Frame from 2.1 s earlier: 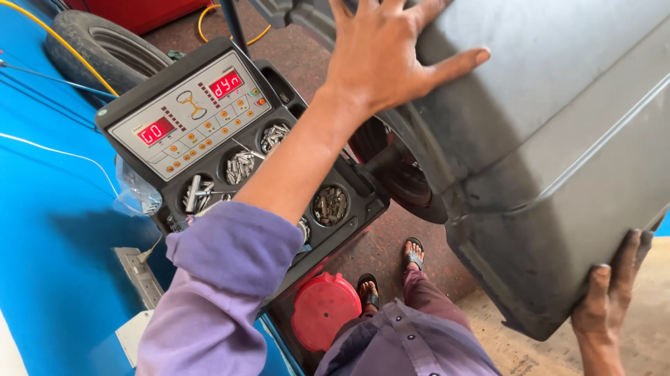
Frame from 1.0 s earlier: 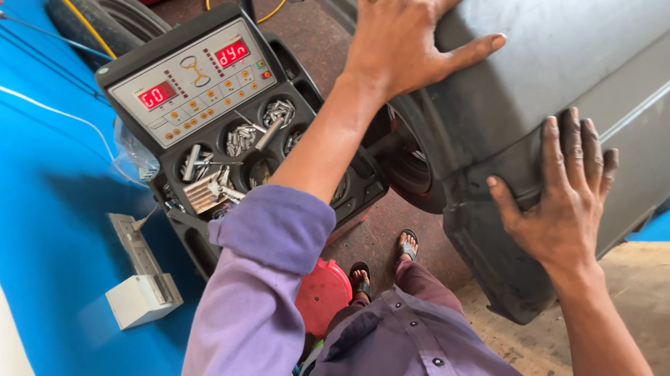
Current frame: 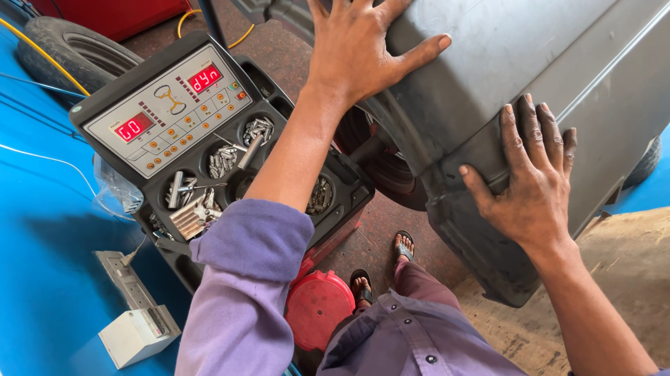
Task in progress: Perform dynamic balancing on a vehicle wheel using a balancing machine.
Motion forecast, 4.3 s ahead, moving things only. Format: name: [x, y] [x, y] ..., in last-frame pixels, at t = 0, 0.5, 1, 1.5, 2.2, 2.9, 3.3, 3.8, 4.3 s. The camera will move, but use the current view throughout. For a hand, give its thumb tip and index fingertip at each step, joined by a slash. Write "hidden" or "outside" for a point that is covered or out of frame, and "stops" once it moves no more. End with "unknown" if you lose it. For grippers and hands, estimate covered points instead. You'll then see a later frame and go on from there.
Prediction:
gray plastic wheel guard hood: [518, 99] [519, 99] [516, 98] [501, 71] [492, 79] stops
left hand: [444, 51]/outside [445, 48]/outside [442, 49]/outside [436, 61]/outside [434, 64]/outside [436, 63]/outside [434, 63]/outside stops
right hand: [463, 170]/[508, 110] [463, 172]/[510, 110] [462, 173]/[506, 111] [458, 183]/[501, 121] [454, 185]/[497, 124] stops

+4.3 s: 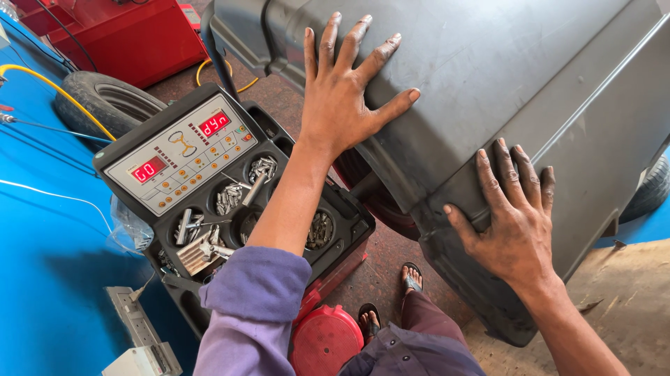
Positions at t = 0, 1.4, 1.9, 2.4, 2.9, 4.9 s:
gray plastic wheel guard hood: [476, 113] [475, 110] [475, 110] [474, 111] [475, 109] outside
left hand: [416, 97]/[396, 41] [414, 95]/[396, 39] [414, 95]/[395, 41] [414, 94]/[395, 41] [414, 94]/[395, 41] [284, 76]/[263, 65]

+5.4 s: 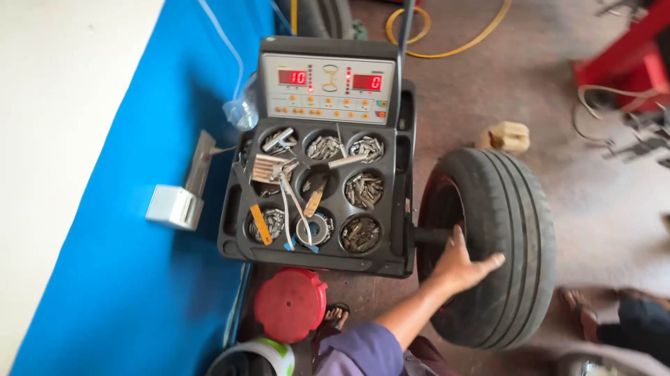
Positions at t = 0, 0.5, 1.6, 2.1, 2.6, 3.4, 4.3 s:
car wheel with black tire: [487, 249] [508, 258] [536, 269] [542, 263] [542, 264] [547, 268] [549, 277]
left hand: [500, 262]/[451, 228] [510, 236]/[459, 221] [521, 257]/[466, 230] [513, 233]/[463, 214] [521, 248]/[495, 212] [530, 245]/[488, 207] [502, 255]/[457, 231]

